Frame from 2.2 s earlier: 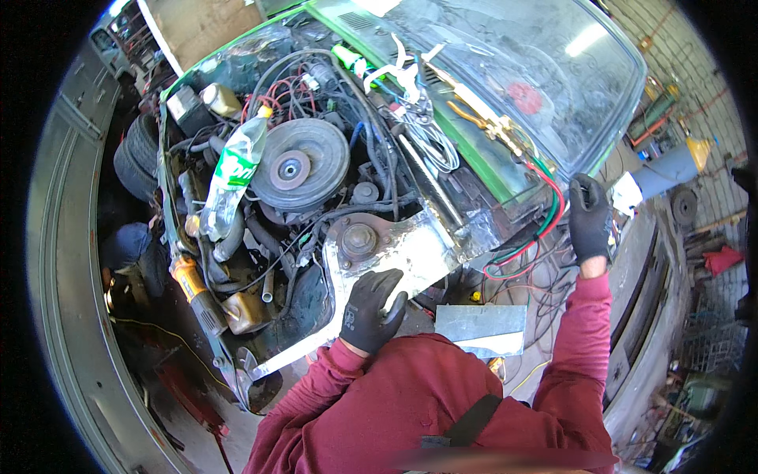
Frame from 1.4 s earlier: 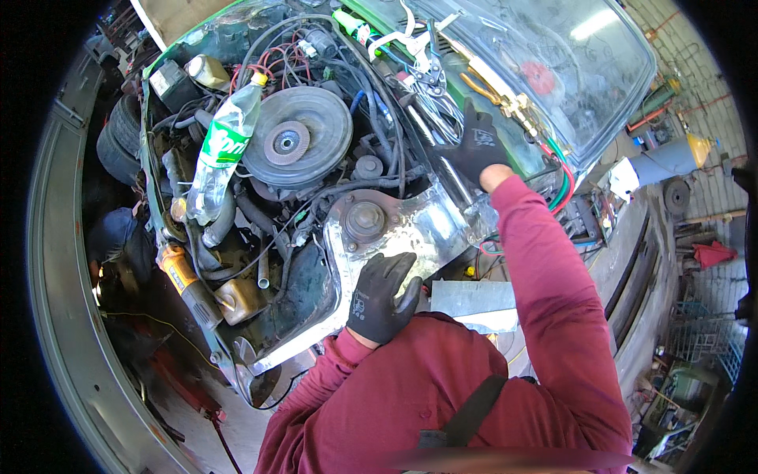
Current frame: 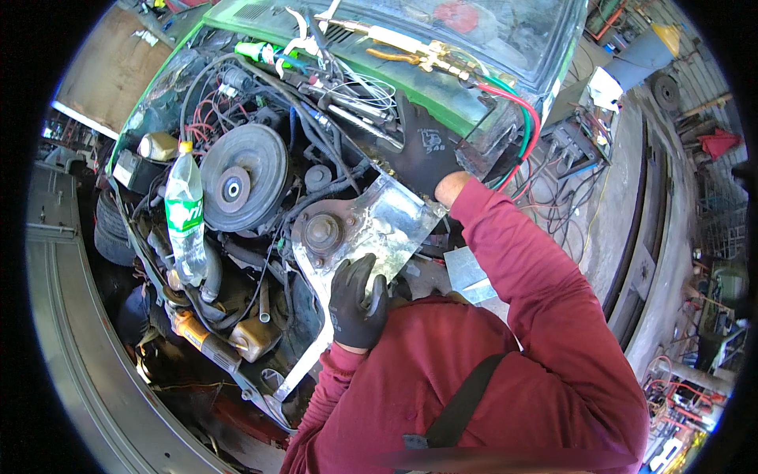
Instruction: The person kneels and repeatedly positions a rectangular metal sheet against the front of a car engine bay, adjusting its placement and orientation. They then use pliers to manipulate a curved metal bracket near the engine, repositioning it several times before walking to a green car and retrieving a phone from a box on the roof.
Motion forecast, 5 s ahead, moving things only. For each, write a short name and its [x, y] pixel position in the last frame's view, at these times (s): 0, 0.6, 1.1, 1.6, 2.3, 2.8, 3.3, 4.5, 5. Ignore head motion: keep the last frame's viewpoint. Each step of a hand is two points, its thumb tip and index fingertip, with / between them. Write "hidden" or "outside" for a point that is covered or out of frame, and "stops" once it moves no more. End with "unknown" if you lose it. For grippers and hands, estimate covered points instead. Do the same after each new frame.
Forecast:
metal locking pliers: [343, 102] [343, 102] [347, 102] [337, 90] [339, 76] [369, 93] [396, 264] [516, 335] [525, 343]
right hand: [384, 144]/[404, 94] [416, 101]/[420, 87] [384, 117]/[388, 107] [373, 95]/[380, 81] [378, 84]/[377, 63] [423, 109]/[423, 94] [445, 284]/[443, 265] [526, 374]/[516, 352] [532, 365]/[528, 365]

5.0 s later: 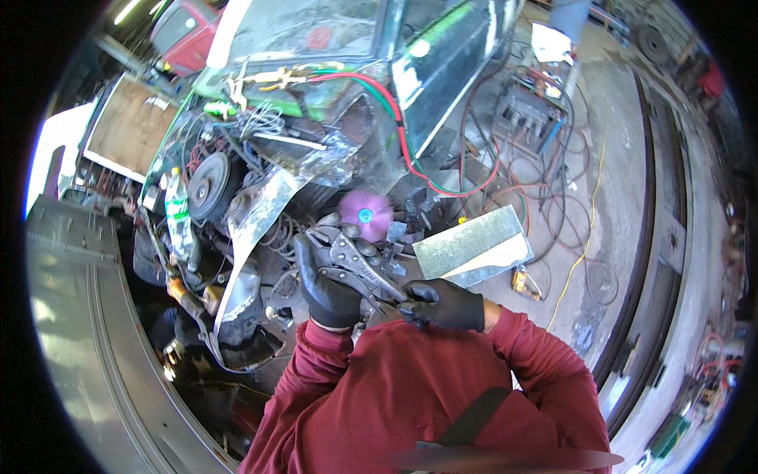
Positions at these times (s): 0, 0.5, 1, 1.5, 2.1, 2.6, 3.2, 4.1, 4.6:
metal locking pliers: [359, 268] [338, 264] [317, 268] [310, 269] [303, 266] [263, 257] [248, 258] stops
left hand: [294, 239]/[331, 215] [280, 247]/[309, 222] [259, 257]/[281, 231] [252, 260]/[274, 234] [244, 260]/[267, 233] [224, 249]/[246, 228] [228, 239]/[243, 229] [221, 243]/[245, 235] [224, 243]/[247, 236]
right hand: [402, 308]/[407, 312] [390, 301]/[399, 303] [371, 301]/[378, 296] [366, 299]/[371, 297] [362, 296]/[365, 294] [330, 264]/[330, 257] [264, 154]/[261, 131] [262, 140]/[265, 121] [275, 64]/[287, 48]

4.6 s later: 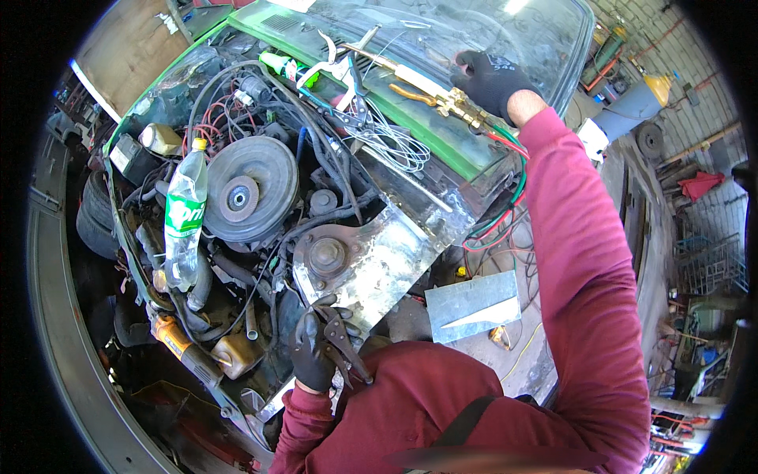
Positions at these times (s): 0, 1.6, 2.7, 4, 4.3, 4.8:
metal locking pliers: [342, 342] [341, 342] [339, 343] [318, 343] [296, 333] [285, 319]
left hand: [304, 314]/[333, 302] [301, 316]/[325, 301] [298, 315]/[319, 300] [286, 310]/[295, 285] [268, 300]/[282, 275] [260, 286]/[263, 264]
right hand: [452, 79]/[463, 64] [430, 88]/[444, 76] [376, 170]/[396, 155] [441, 364]/[438, 355] [480, 387]/[480, 378] [489, 390]/[490, 380]

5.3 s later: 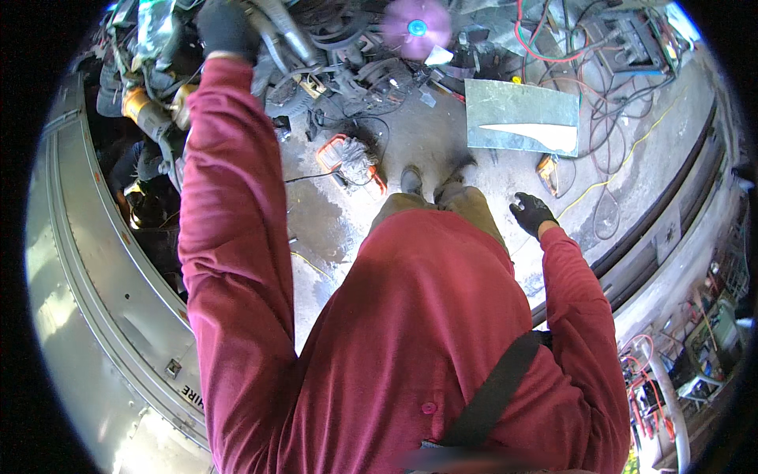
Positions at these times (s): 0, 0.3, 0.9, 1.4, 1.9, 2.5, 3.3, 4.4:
metal locking pliers: [278, 26] [321, 30] [335, 9] [318, 24] [310, 24] [561, 154] [590, 204] [549, 127]
left hand: outside outside outside outside outside [533, 103]/[531, 93] outside [226, 4]/outside
right hand: [511, 206]/[519, 195] [505, 197]/[514, 184] [513, 224]/[524, 215] [507, 218]/[515, 209] [480, 168]/[489, 133] [527, 168]/[546, 135] [563, 214]/[570, 211] [539, 146]/[544, 135]

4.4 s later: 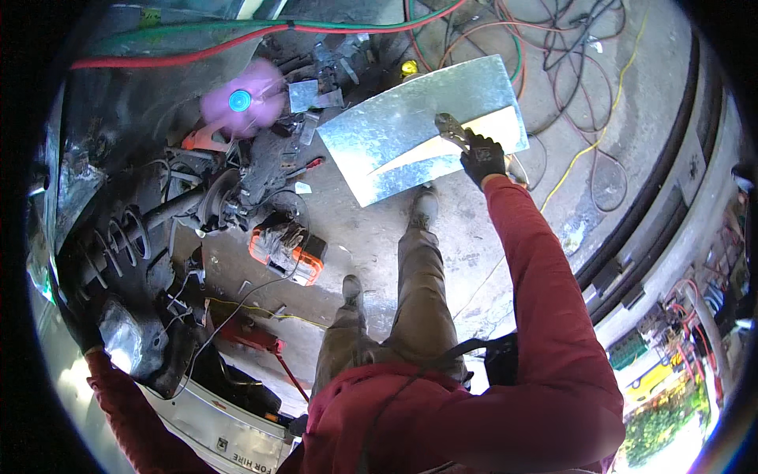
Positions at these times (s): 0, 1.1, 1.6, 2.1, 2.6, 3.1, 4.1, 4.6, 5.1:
metal locking pliers: [455, 134] [454, 114] stops
left hand: [81, 292]/[59, 277] [90, 236]/[68, 223] [77, 217]/[59, 206] [200, 390]/[211, 353] [199, 383]/[218, 350] [232, 413]/[190, 354] [211, 354]/[215, 320] [202, 348]/[221, 296] [353, 392]/[338, 348]
right hand: [463, 154]/[467, 131] [499, 213]/[507, 192] [409, 439]/[423, 406] [273, 464]/[274, 450] [268, 436]/[267, 435] [265, 443]/[262, 436] [262, 443]/[257, 437] [271, 447]/[273, 439] [330, 472]/[336, 469]

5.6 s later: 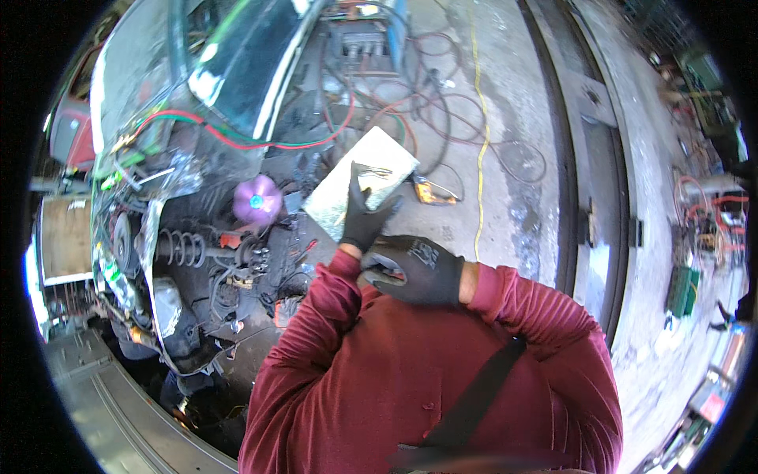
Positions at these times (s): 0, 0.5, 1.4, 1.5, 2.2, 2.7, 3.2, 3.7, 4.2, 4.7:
left hand: [393, 202]/[352, 165] [343, 277]/[345, 272] [437, 118]/[433, 121] [436, 117]/[433, 119] [466, 47]/[459, 53] outside outside outside outside outside
right hand: [372, 281]/[372, 266] [539, 231]/[541, 230] [569, 205]/[569, 212] [578, 183]/[578, 191] outside outside outside outside outside outside

